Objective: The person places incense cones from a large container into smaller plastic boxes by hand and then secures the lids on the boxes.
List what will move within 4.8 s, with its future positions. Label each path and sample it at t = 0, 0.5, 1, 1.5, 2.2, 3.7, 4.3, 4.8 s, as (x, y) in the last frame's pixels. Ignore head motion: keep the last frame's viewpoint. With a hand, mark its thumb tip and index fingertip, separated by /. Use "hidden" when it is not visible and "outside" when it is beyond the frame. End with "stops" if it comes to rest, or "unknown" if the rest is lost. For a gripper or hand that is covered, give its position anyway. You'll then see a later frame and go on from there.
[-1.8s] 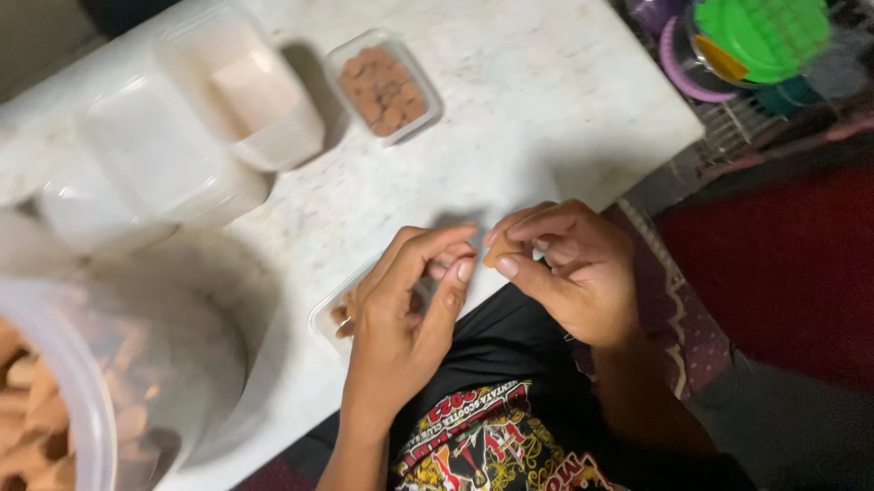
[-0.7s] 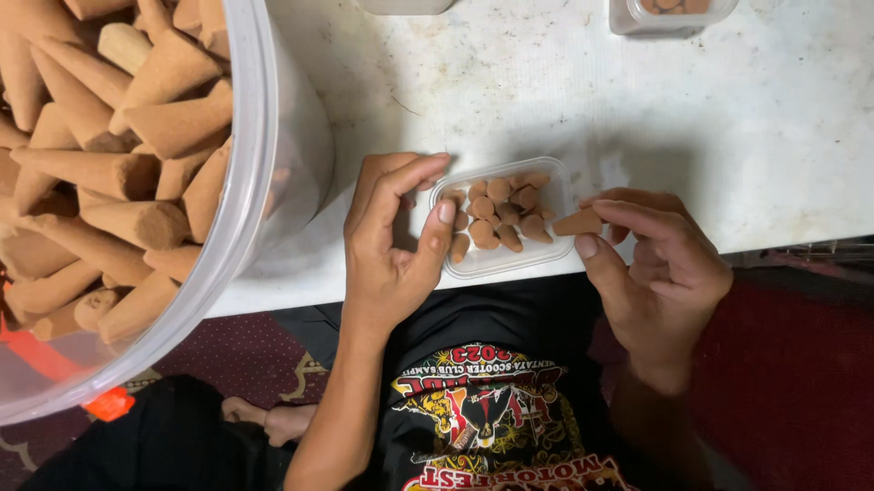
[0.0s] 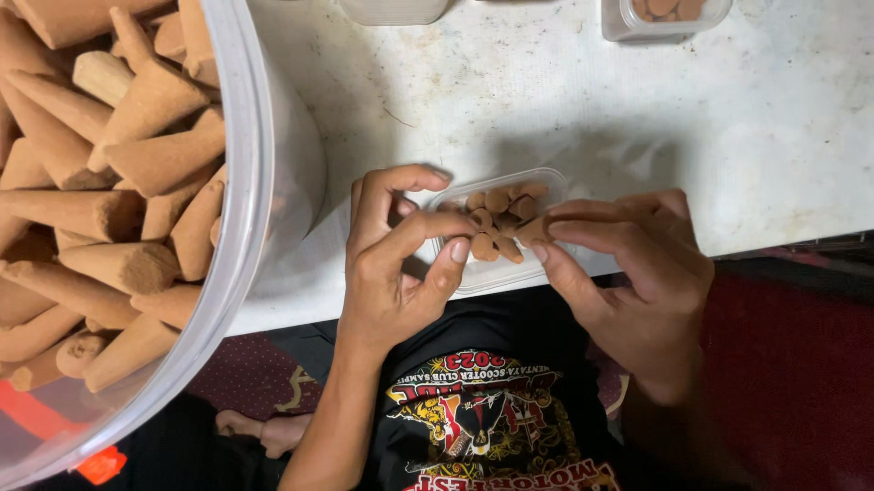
brown incense cone: (533, 230) (495, 251) (497, 254) (530, 250) hidden hidden hidden hidden
left hand: (457, 235)/(472, 234) (458, 235)/(475, 240) (455, 230)/(473, 234) (457, 234)/(470, 230) (456, 233)/(467, 226) (397, 210)/(420, 181) (413, 223)/(430, 194) (475, 267)/(463, 272)
right hand: (536, 232)/(555, 233) (521, 242)/(518, 249) (517, 270)/(508, 239) (549, 261)/(531, 248) (508, 258)/(505, 247) (501, 245)/(465, 226) (572, 212)/(535, 200) (539, 243)/(502, 243)

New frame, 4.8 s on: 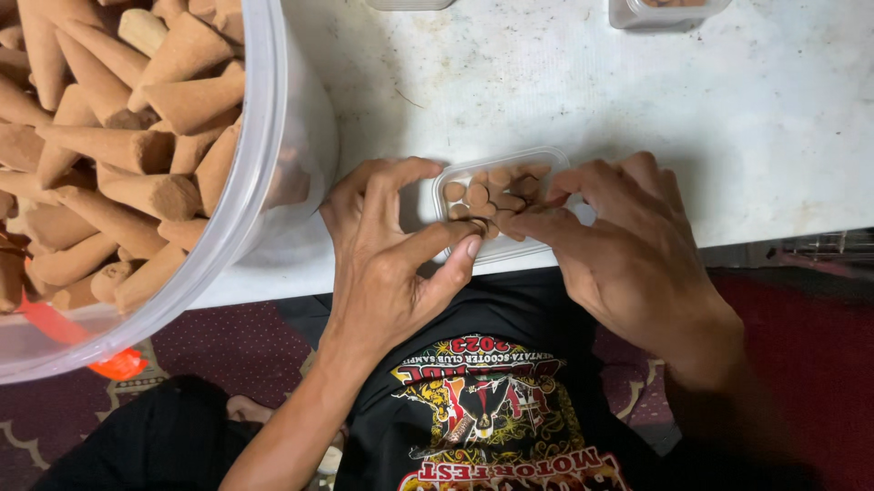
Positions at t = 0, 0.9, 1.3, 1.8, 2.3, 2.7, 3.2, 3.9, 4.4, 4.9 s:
brown incense cone: hidden hidden hidden hidden hidden hidden hidden hidden outside (212, 99)
left hand: (476, 235)/(466, 242) (469, 227)/(475, 224) (461, 225)/(473, 214) (450, 236)/(460, 211) unknown
right hand: (541, 219)/(505, 216) (526, 210)/(502, 203) (555, 208)/(504, 211) (559, 199)/(522, 184) (437, 186)/(352, 190) unknown

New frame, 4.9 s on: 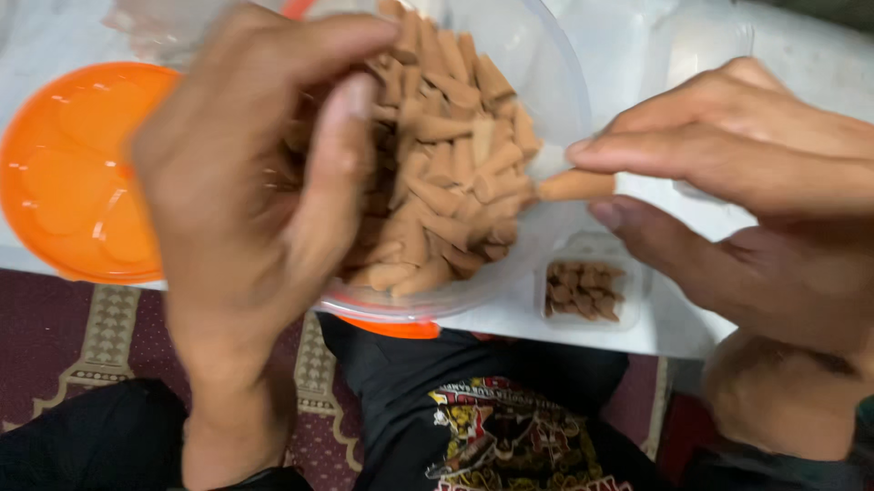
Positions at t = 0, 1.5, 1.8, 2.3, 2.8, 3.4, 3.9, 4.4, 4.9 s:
brown incense cone: (574, 185) (577, 298) (576, 299) (576, 299) hidden hidden (574, 297) stops
left hand: (356, 78)/(382, 35) (564, 272)/(565, 237) (563, 270)/(564, 238) (570, 271)/(570, 241) (591, 290)/(572, 221) (593, 290)/(578, 225) (577, 283)/(574, 226) (574, 276)/(558, 210) (603, 470)/(629, 337)
right hand: (591, 206)/(577, 147) (582, 313)/(593, 308) (582, 315)/(584, 303) (580, 321)/(585, 305) (643, 295)/(640, 287) (594, 301)/(597, 289) (606, 288)/(609, 271) (614, 279)/(615, 264) (605, 290)/(594, 273)

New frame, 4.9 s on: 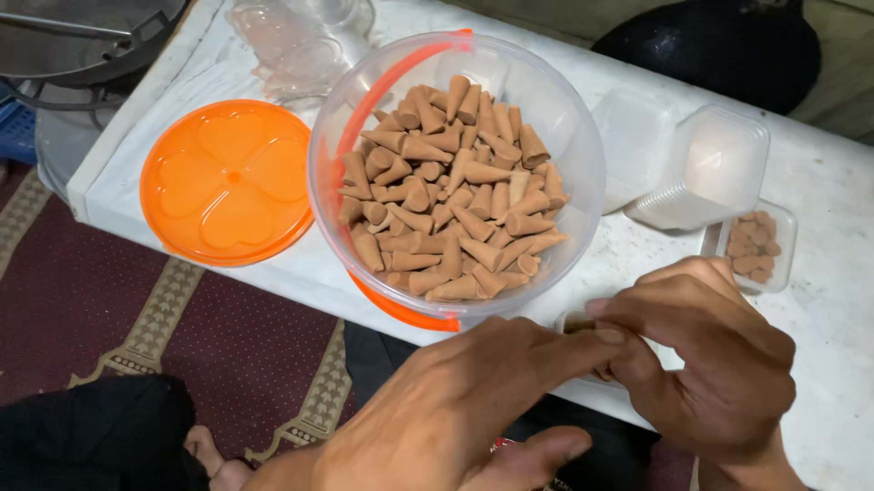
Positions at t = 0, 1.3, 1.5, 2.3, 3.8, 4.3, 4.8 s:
small clear plastic box of incense cones: (579, 327) (579, 327) (579, 327) (579, 327) (612, 349) stops
brown incense cone: hidden (405, 204) (499, 243) (696, 367) (645, 381) (623, 370) (633, 329)
left hand: (580, 449)/(614, 343) (309, 161)/(331, 100) (432, 204)/(465, 148) (589, 317)/(602, 297) (613, 332)/(616, 297) (602, 349)/(622, 304) (599, 335)/(617, 291)
right hand: (606, 323)/(600, 311) (419, 214)/(406, 198) (526, 243)/(501, 231) (720, 360)/(706, 356) (640, 386)/(658, 378) (619, 376)/(630, 372) (637, 336)/(642, 324)

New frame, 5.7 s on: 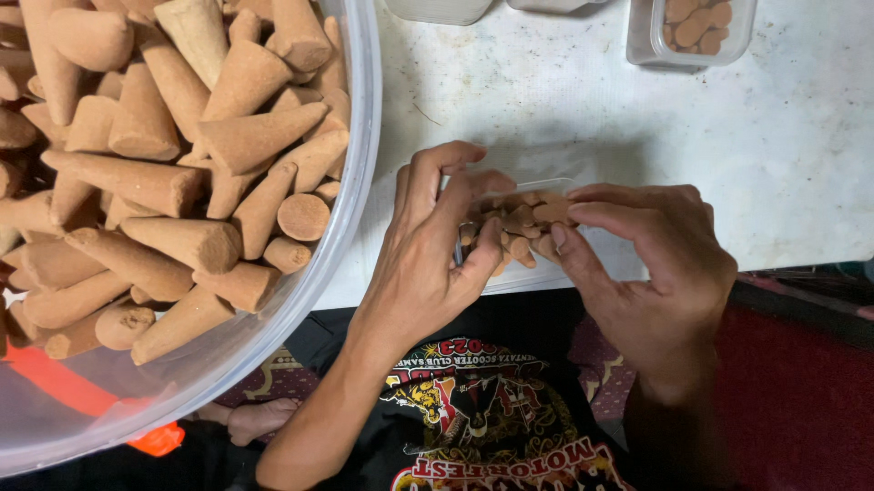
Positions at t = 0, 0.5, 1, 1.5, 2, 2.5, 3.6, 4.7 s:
brown incense cone: (493, 267) (493, 267) (493, 267) (493, 267) (493, 267) (493, 267) (493, 267) (510, 276)
brown incense cone: (552, 211) (532, 204) (522, 203) hidden hidden hidden hidden hidden
left hand: (489, 223)/(504, 186) (528, 245)/(522, 252) (510, 247)/(520, 234) (469, 210)/(479, 165) (468, 209)/(481, 164) (471, 207)/(485, 165) (437, 201)/(443, 161) (464, 264)/(469, 193)
right hand: (554, 218)/(571, 214) (533, 211)/(550, 214) (567, 204)/(528, 200) (571, 199)/(518, 195) (596, 223)/(538, 221) (623, 219)/(569, 209) (597, 238)/(588, 227) (582, 236)/(584, 203)

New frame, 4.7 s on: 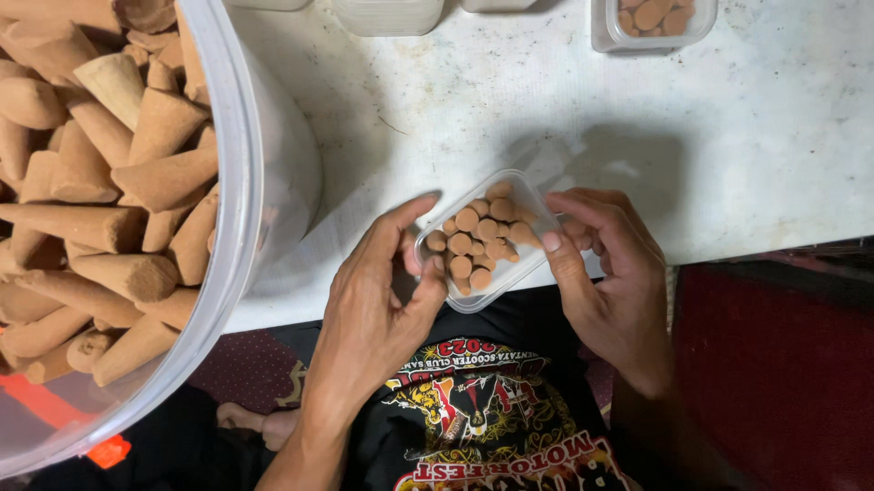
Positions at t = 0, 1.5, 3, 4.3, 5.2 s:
small clear plastic box of incense cones: (486, 240) (509, 205) (507, 224) (439, 266) (439, 266)
brown incense cone: (479, 278) (535, 231) hidden hidden hidden
left hand: (433, 270)/(434, 199) (471, 225)/(448, 144) (468, 213)/(472, 170) outside unknown
right hand: (550, 234)/(550, 201) (575, 204)/(568, 167) (509, 235)/(498, 223) (463, 273)/(452, 251) (31, 53)/outside

